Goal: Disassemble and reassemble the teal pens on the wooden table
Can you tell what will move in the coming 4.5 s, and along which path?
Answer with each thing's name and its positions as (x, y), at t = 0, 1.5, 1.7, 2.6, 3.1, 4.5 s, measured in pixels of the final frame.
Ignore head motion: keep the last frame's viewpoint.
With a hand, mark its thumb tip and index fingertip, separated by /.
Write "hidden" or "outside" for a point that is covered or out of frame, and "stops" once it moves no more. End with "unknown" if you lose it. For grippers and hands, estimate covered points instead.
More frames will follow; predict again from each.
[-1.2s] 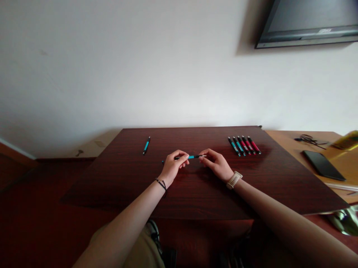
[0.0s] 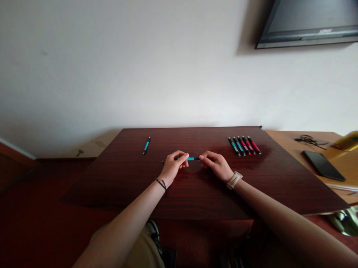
small black pen end cap: (163, 162) (163, 162) (163, 162) hidden hidden (176, 161)
left hand: (189, 154)/(188, 160) (189, 154)/(189, 160) (189, 154)/(189, 160) (187, 155)/(187, 157) (168, 157)/(165, 151) (176, 164)/(178, 162)

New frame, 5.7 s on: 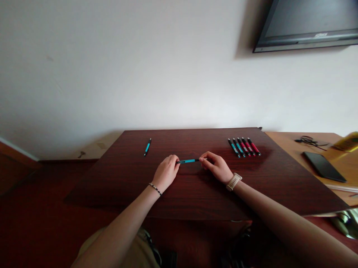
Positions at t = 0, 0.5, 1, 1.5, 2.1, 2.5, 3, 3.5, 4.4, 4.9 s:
left hand: (178, 164)/(179, 164) (181, 166)/(182, 165) (181, 164)/(183, 164) (182, 166)/(183, 163) (182, 164)/(183, 164) (179, 164)/(182, 161) (177, 161)/(180, 158) (179, 160)/(180, 158) (178, 156)/(179, 156) (176, 154)/(179, 154)

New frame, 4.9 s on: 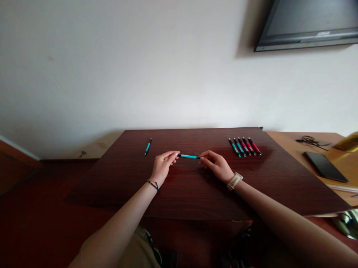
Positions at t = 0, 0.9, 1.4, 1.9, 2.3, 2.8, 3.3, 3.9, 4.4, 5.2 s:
left hand: (176, 153)/(179, 153) (181, 157)/(182, 148) (184, 161)/(182, 149) (181, 157)/(183, 153) (176, 153)/(179, 154) (177, 154)/(178, 156) (178, 155)/(177, 156) stops

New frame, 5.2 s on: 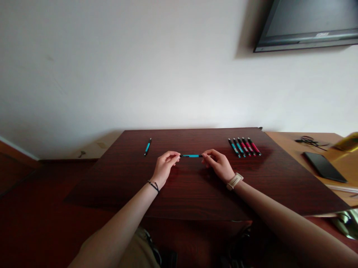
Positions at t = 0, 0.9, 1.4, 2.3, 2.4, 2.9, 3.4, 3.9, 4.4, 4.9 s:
teal pen with black grip: (193, 156) (192, 156) (192, 155) (192, 155) (192, 156) (192, 156) (192, 155) (192, 155) (193, 156) (205, 160)
left hand: (179, 157)/(179, 156) (178, 156)/(178, 156) (178, 156)/(178, 155) (178, 156)/(178, 155) (178, 156)/(178, 155) (178, 156)/(178, 155) (178, 156)/(178, 155) (178, 156)/(178, 156) (179, 157)/(179, 156) (199, 176)/(197, 166)
right hand: (204, 155)/(204, 158) (203, 157)/(203, 155) (203, 157)/(203, 154) (204, 156)/(203, 156) (205, 155)/(205, 159) (204, 157)/(203, 156) (204, 156)/(204, 157) (204, 156)/(204, 157) (205, 154)/(208, 163) (211, 151)/(206, 154)

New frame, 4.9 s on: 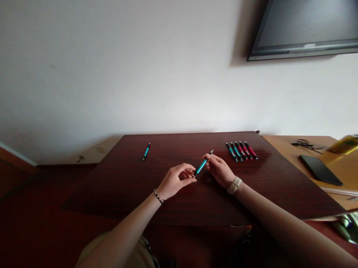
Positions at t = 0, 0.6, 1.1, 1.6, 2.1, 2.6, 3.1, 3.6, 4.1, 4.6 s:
teal pen with black grip: (202, 165) (200, 169) (200, 170) (201, 170) (201, 169) (204, 165) (203, 151) (214, 148) (220, 151) (228, 147)
left hand: (196, 181)/(195, 171) (200, 188)/(202, 181) (202, 189)/(204, 180) (202, 190)/(205, 179) (202, 188)/(204, 180) (206, 183)/(207, 175) (206, 169)/(212, 157) (216, 156)/(222, 153) (214, 139)/(209, 140) (224, 138)/(222, 138)
right hand: (208, 156)/(203, 159) (199, 163)/(197, 169) (199, 165)/(197, 166) (200, 164)/(197, 165) (199, 164)/(197, 165) (203, 160)/(200, 163) (207, 163)/(206, 158) (219, 161)/(214, 158) (229, 160)/(224, 152) (234, 157)/(234, 155)

